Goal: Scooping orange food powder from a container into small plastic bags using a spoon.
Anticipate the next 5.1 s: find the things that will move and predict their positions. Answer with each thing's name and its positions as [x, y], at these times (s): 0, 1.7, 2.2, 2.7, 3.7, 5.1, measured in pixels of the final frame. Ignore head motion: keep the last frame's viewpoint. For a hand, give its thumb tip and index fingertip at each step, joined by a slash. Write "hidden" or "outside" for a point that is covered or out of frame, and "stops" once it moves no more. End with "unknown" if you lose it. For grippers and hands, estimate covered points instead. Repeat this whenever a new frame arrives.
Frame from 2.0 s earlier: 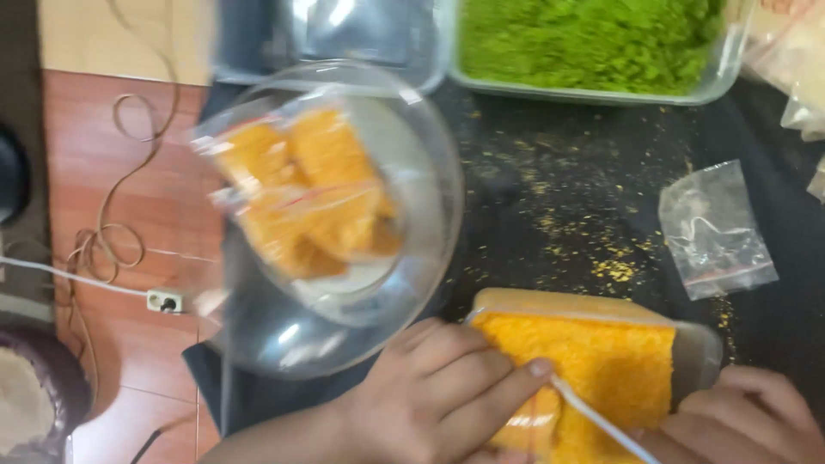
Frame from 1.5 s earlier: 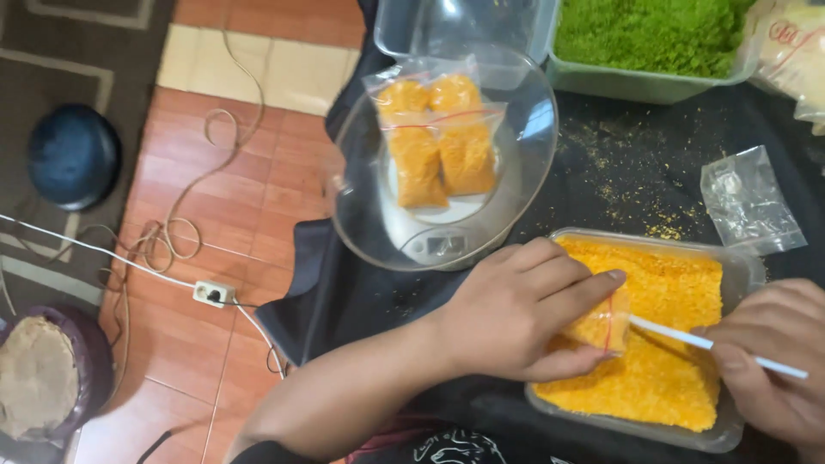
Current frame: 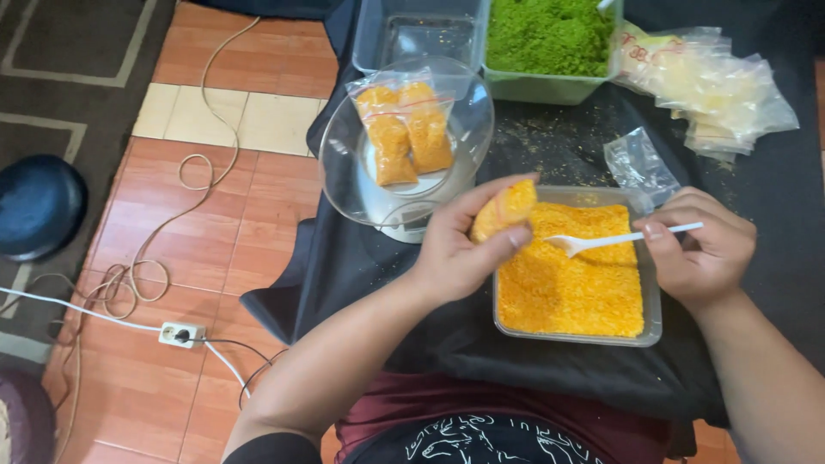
white plastic spoon: [621, 238] hidden [669, 236] [685, 233] [681, 247] [692, 250]
small zip bag of orange powder: [504, 210] [517, 218] [515, 216] [505, 211] [516, 217] [544, 255]
left hand: [523, 229]/[530, 186] [540, 233]/[546, 190] [533, 236]/[534, 184] [520, 225]/[523, 181] [532, 230]/[533, 189] [567, 273]/[560, 225]

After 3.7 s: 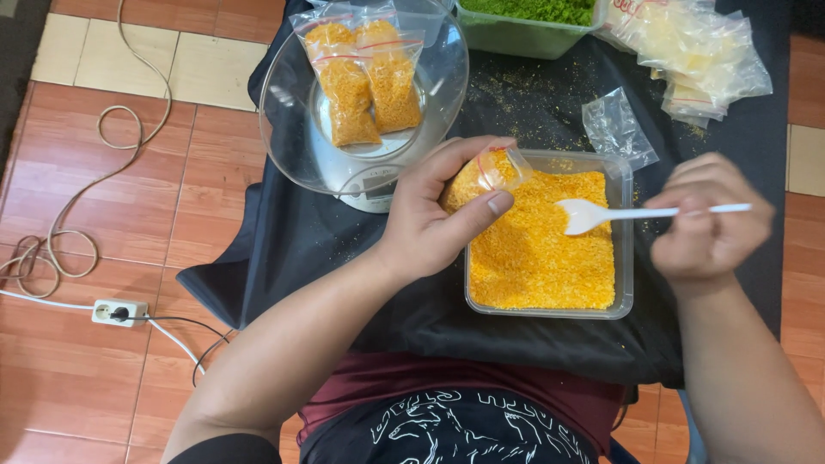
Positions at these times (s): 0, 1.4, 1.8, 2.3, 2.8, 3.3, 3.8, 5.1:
white plastic spoon: [651, 213] [663, 215] [671, 215] [609, 222] [647, 230] [653, 241] [623, 219] [686, 212]
small zip bag of orange powder: [486, 179] [515, 221] [523, 219] [523, 229] [520, 231] [526, 230] [524, 226] [522, 223]
left hand: [504, 193]/[505, 146] [538, 241]/[533, 188] [538, 240]/[534, 185] [537, 249]/[536, 195] [540, 248]/[536, 198] [543, 247]/[539, 198] stops
right hand: [690, 196]/[653, 209] [743, 214]/[692, 212] [761, 225]/[704, 219] [627, 205]/[607, 219] [766, 227]/[701, 230] [740, 244]/[675, 235] [652, 197]/[635, 214] [766, 206]/[702, 209]

